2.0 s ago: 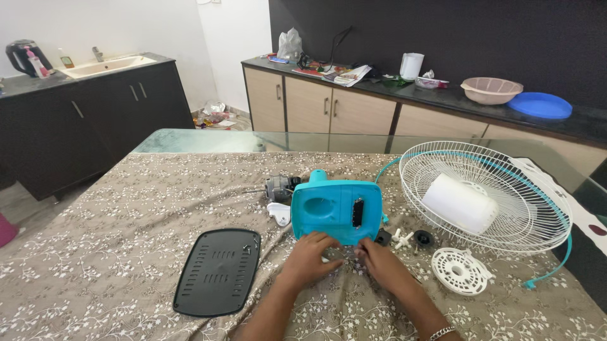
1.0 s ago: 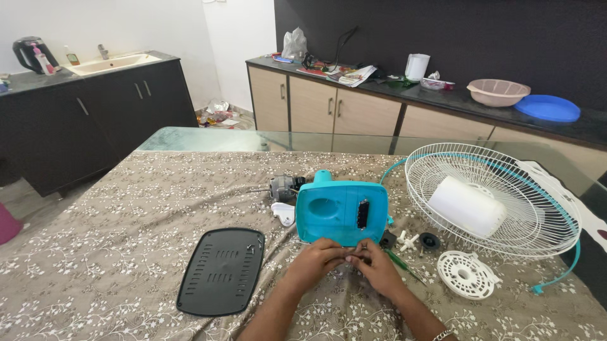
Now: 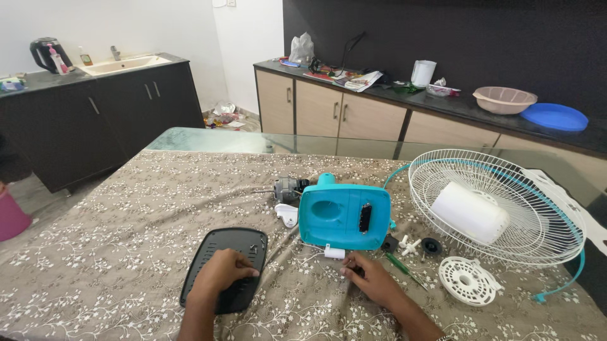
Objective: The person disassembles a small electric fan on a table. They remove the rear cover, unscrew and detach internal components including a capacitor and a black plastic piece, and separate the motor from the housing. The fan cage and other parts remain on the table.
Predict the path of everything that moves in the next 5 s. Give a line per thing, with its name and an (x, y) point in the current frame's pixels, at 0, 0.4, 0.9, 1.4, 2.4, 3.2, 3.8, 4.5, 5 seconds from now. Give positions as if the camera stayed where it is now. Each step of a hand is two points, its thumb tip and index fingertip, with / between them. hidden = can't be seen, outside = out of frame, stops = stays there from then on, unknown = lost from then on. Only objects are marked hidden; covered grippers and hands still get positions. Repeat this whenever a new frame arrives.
green-handled screwdriver: (401, 266) (401, 266) (401, 266) (400, 253) (393, 224) (394, 219) (389, 213) (393, 223) (393, 219)
left hand: (254, 275)/(251, 267) (268, 229)/(264, 222) (359, 214)/(364, 198) (366, 211)/(367, 201) stops
right hand: (342, 271)/(345, 266) (349, 261)/(349, 258) (385, 261)/(392, 247) (396, 266)/(398, 252) (373, 226)/(382, 220) (371, 222)/(382, 218) (373, 225)/(371, 211) (374, 229)/(364, 222) (373, 229)/(369, 220)

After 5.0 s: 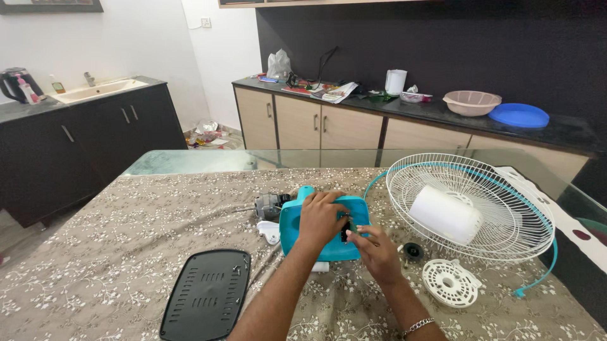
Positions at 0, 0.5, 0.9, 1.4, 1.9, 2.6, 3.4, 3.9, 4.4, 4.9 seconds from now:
green-handled screwdriver: (362, 234) (359, 233) (353, 226) (352, 224) (351, 226) (353, 225) (357, 233) (351, 221) (356, 233) (360, 233)

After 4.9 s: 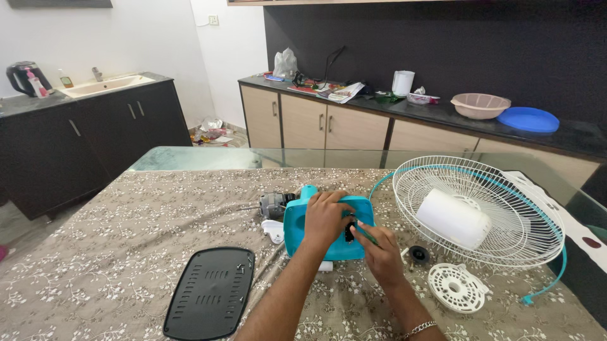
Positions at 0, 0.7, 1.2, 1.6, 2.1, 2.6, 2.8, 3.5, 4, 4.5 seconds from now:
green-handled screwdriver: (366, 234) (356, 224) (366, 238) (366, 239) (357, 224) (356, 225) (365, 239) (356, 230) (383, 229) (371, 241)
right hand: (363, 238)/(352, 228) (360, 241)/(358, 231) (360, 244)/(352, 234) (359, 245)/(350, 235) (358, 240)/(358, 230) (360, 244)/(353, 235) (356, 247)/(348, 240) (361, 243)/(355, 227) (379, 232)/(378, 224) (363, 240)/(362, 229)

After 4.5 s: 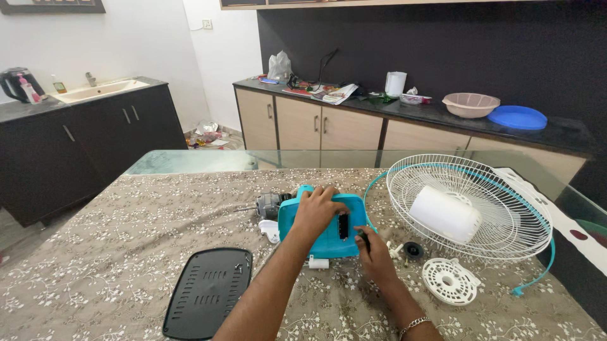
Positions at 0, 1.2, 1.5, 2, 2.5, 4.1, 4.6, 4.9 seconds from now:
green-handled screwdriver: (365, 239) (360, 244) (359, 245) (357, 246) (356, 248) (357, 247) (380, 224) (360, 249)
left hand: (341, 213)/(346, 214) (343, 218)/(346, 210) (343, 217)/(342, 215) (351, 217)/(342, 215) (255, 270)/(257, 261) unknown
right hand: (357, 237)/(356, 228) (352, 242)/(353, 234) (351, 243)/(352, 236) (350, 246)/(349, 236) (346, 248)/(346, 240) (348, 246)/(350, 238) (385, 225)/(387, 227) (361, 249)/(355, 239)

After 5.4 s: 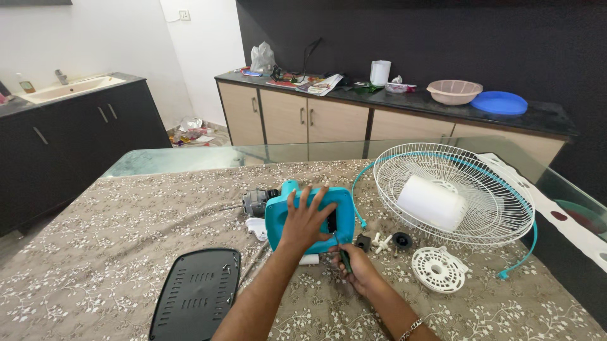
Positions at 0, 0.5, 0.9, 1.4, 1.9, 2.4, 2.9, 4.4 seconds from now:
right hand: (344, 245)/(332, 252) (342, 245)/(330, 247) (342, 243)/(331, 245) (341, 242)/(330, 246) (337, 242)/(332, 243) (335, 242)/(335, 244) (334, 241)/(334, 240) (339, 241)/(330, 245)

